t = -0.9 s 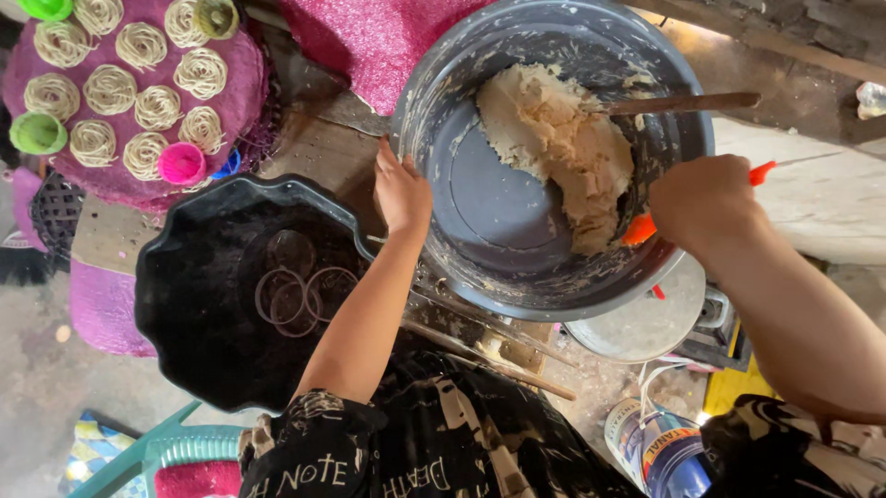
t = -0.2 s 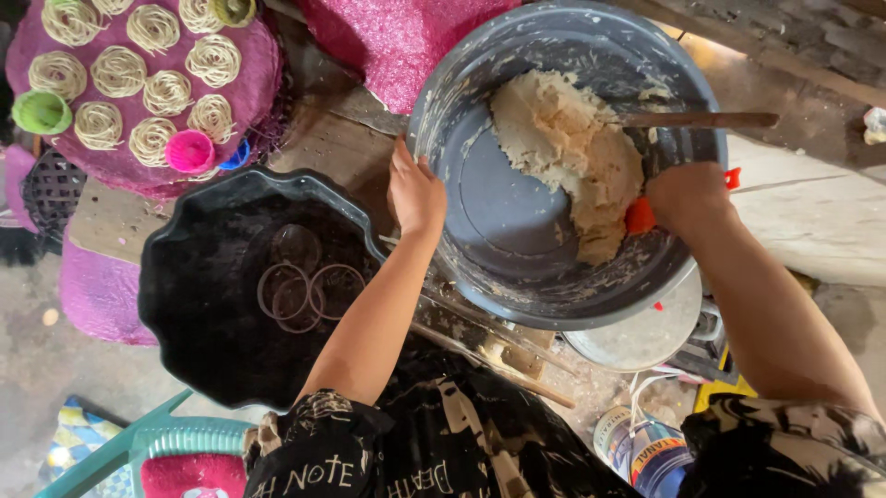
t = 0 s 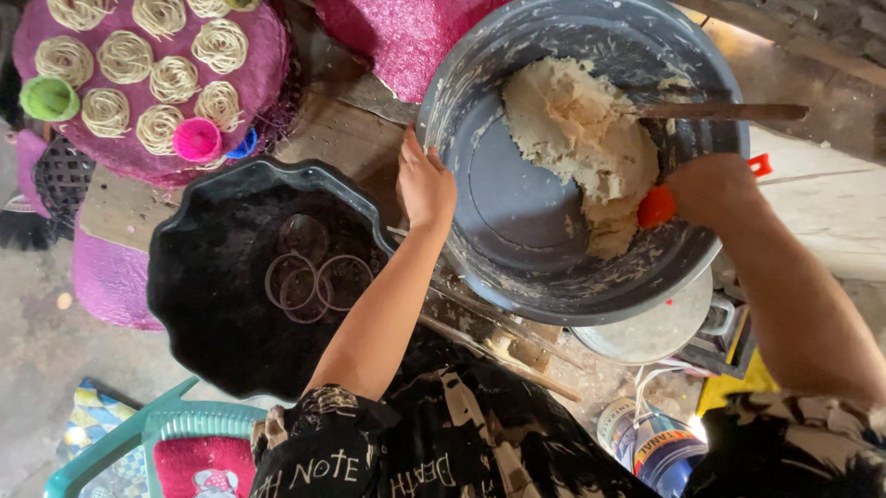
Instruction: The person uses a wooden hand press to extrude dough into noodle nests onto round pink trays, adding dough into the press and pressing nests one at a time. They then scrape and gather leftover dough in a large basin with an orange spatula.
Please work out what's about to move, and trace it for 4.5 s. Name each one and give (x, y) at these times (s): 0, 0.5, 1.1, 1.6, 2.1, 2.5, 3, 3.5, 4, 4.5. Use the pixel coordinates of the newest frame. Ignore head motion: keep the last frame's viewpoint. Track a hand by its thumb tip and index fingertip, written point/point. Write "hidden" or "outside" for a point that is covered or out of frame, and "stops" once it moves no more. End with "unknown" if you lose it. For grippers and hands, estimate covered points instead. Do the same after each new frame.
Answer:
orange spatula: (692, 192) (678, 204) (643, 190) (626, 194) (671, 159) (673, 220) (654, 245) (641, 239) (659, 242) (631, 234)
right hand: (678, 201)/(681, 202) (667, 214)/(668, 210) (656, 193)/(660, 193) (650, 199)/(650, 202) (678, 168)/(689, 171) (667, 222)/(675, 220) (655, 251)/(661, 251) (636, 238)/(640, 238) (661, 243)/(666, 248) (632, 232)/(636, 236)

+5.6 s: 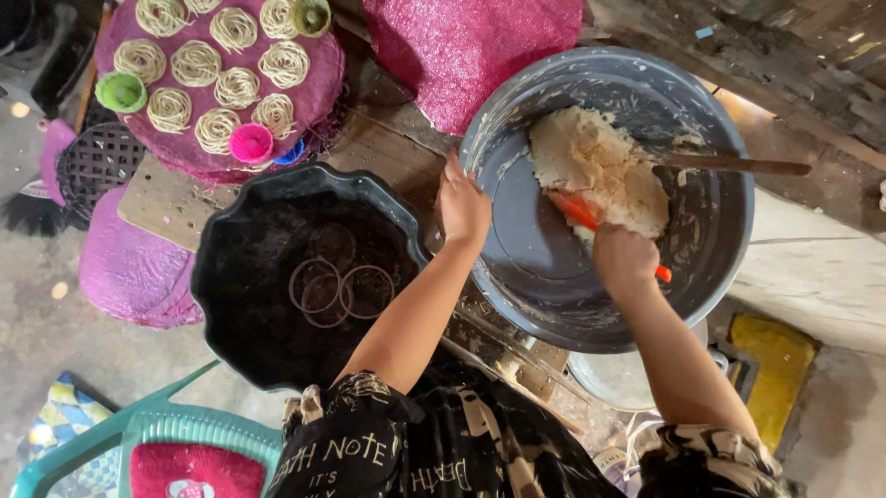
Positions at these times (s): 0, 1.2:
orange spatula: (601, 230) (706, 239)
right hand: (617, 242)/(620, 244) (703, 241)/(703, 240)

